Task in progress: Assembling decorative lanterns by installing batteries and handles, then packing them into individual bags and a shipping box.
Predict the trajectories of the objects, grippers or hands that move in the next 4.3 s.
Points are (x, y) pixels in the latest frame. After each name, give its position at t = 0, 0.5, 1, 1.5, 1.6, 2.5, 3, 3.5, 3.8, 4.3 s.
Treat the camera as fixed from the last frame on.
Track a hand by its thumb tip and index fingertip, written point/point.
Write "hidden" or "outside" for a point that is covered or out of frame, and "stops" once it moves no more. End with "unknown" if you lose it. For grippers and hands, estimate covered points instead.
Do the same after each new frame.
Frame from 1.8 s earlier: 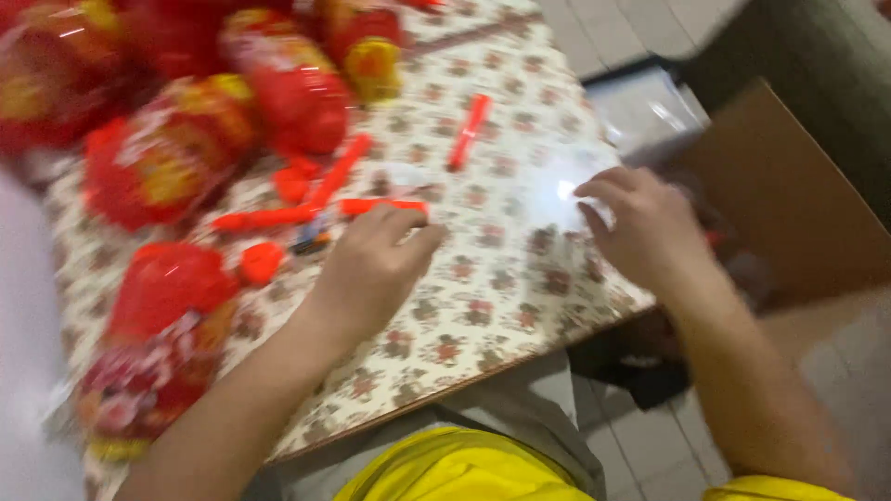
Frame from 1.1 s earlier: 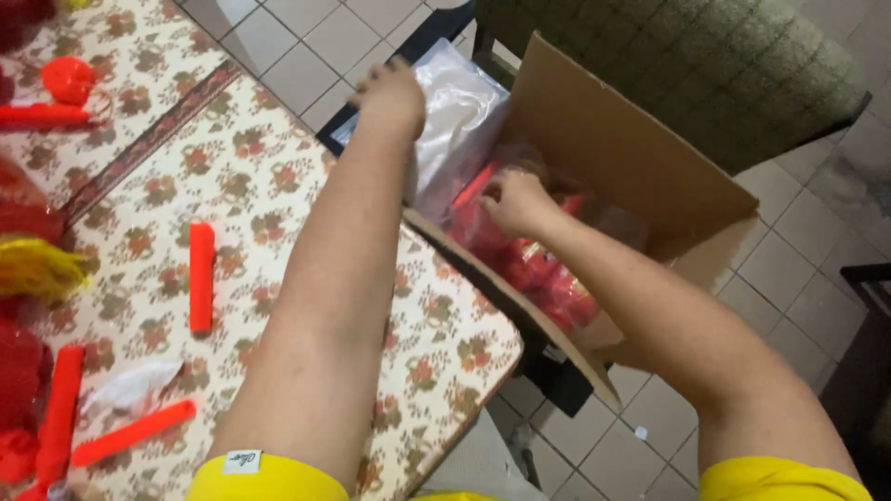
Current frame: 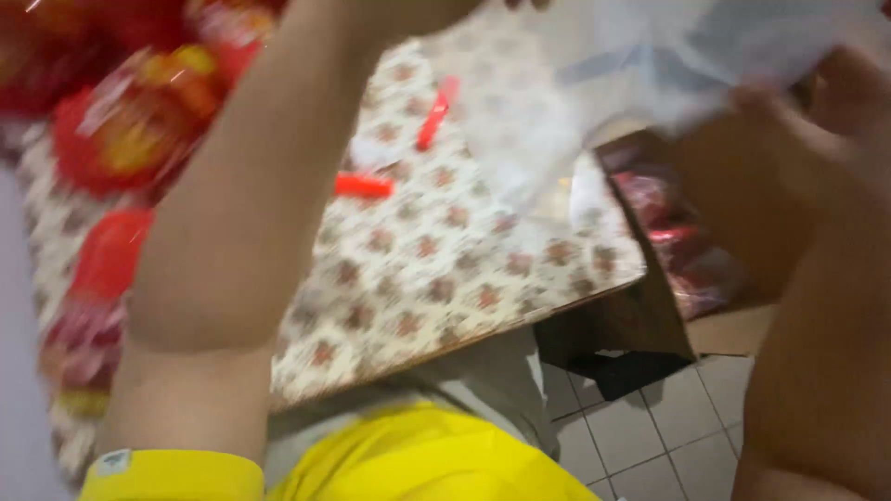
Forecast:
clear plastic bag: (626, 84) (565, 131) (542, 209) (472, 231) stops
red lantern with flower print: (97, 306) (97, 306) (97, 306) (113, 326) stops
orange-red handle tube: (359, 185) (359, 185) (359, 185) (359, 185) (359, 185) (320, 253) (299, 272) (287, 277) (282, 278) (255, 281)
left hand: (511, 13)/(526, 32) (201, 241)/(231, 224) (275, 313)/(311, 294) (303, 290)/(294, 255) (311, 281)/(301, 255) (277, 271)/(282, 248) (286, 283)/(293, 258) stops
right hand: (753, 66)/(761, 53) (627, 145)/(624, 153) (608, 208)/(614, 220) (515, 218)/(536, 247) (389, 212)/(384, 198) (339, 252)/(326, 236) (344, 265)/(333, 252) (335, 280)/(341, 252) (343, 277)/(345, 250) (335, 279)/(336, 255)

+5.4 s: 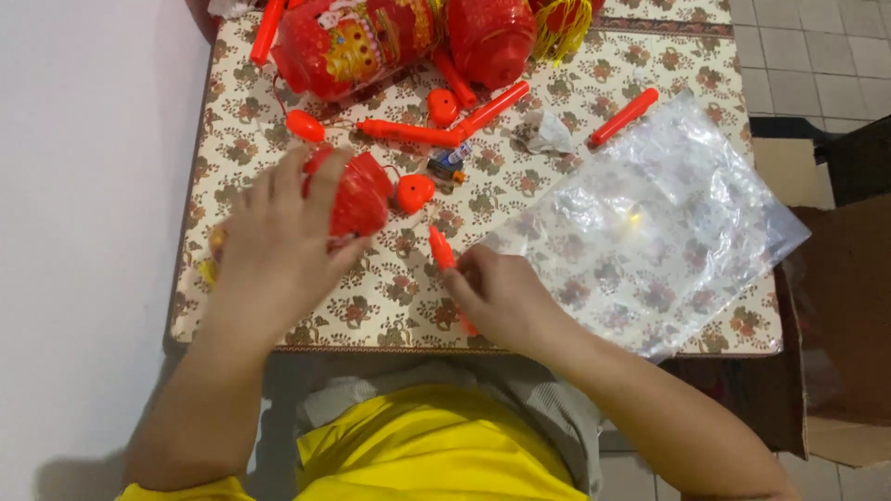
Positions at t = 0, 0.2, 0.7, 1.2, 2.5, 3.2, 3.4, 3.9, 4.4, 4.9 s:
clear plastic bag: (640, 237) (640, 237) (647, 250) (646, 248) (600, 258) (600, 263) (575, 267) (552, 284) (543, 388) (521, 376)
red lantern with flower print: (306, 209) (328, 235) (359, 218) (353, 232) (465, 268) (538, 265) (536, 265) (503, 293) (533, 383) (542, 419)
orange-red handle tube: (459, 295) (400, 284) (406, 318) (406, 318) (406, 318) (406, 318) (461, 337) (434, 362) (439, 386) (446, 418)
left hand: (374, 244)/(346, 152) (425, 282)/(392, 205) (381, 286)/(403, 269) (351, 309)/(342, 185) (448, 336)/(432, 223) (468, 277)/(473, 253) (432, 255)/(445, 248) (430, 283)/(403, 274) (418, 270)/(412, 298) (412, 314)/(459, 371)
right hand: (445, 270)/(457, 291) (426, 274)/(436, 301) (546, 311)/(544, 308) (553, 256)/(558, 260) (476, 277)/(472, 224) (463, 198)/(461, 208) (531, 186)/(532, 174) (515, 200)/(521, 203) (509, 209)/(525, 216) (519, 256)/(514, 279)

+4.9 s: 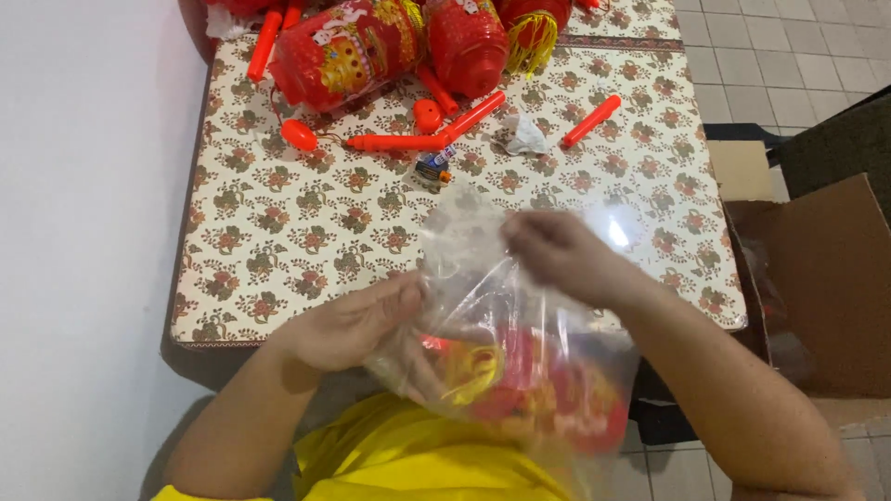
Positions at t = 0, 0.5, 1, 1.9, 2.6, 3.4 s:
clear plastic bag: (515, 348) (511, 329) (505, 304) (464, 380) (715, 277) (784, 338)
red lantern with flower print: (536, 387) (507, 384) (476, 370) (466, 401) (715, 277) (780, 341)
orange-red handle tube: (452, 348) (494, 332) (536, 317) (491, 361) (731, 299) (817, 277)
left hand: (414, 287)/(458, 340) (478, 293)/(480, 299) (494, 312)/(452, 223) (427, 316)/(450, 273) (706, 279)/(738, 234) (729, 360)/(780, 331)
right hand: (508, 241)/(504, 264) (575, 317)/(554, 284) (595, 307)/(569, 331) (532, 361)/(505, 385) (822, 254)/(819, 226) (865, 362)/(863, 351)

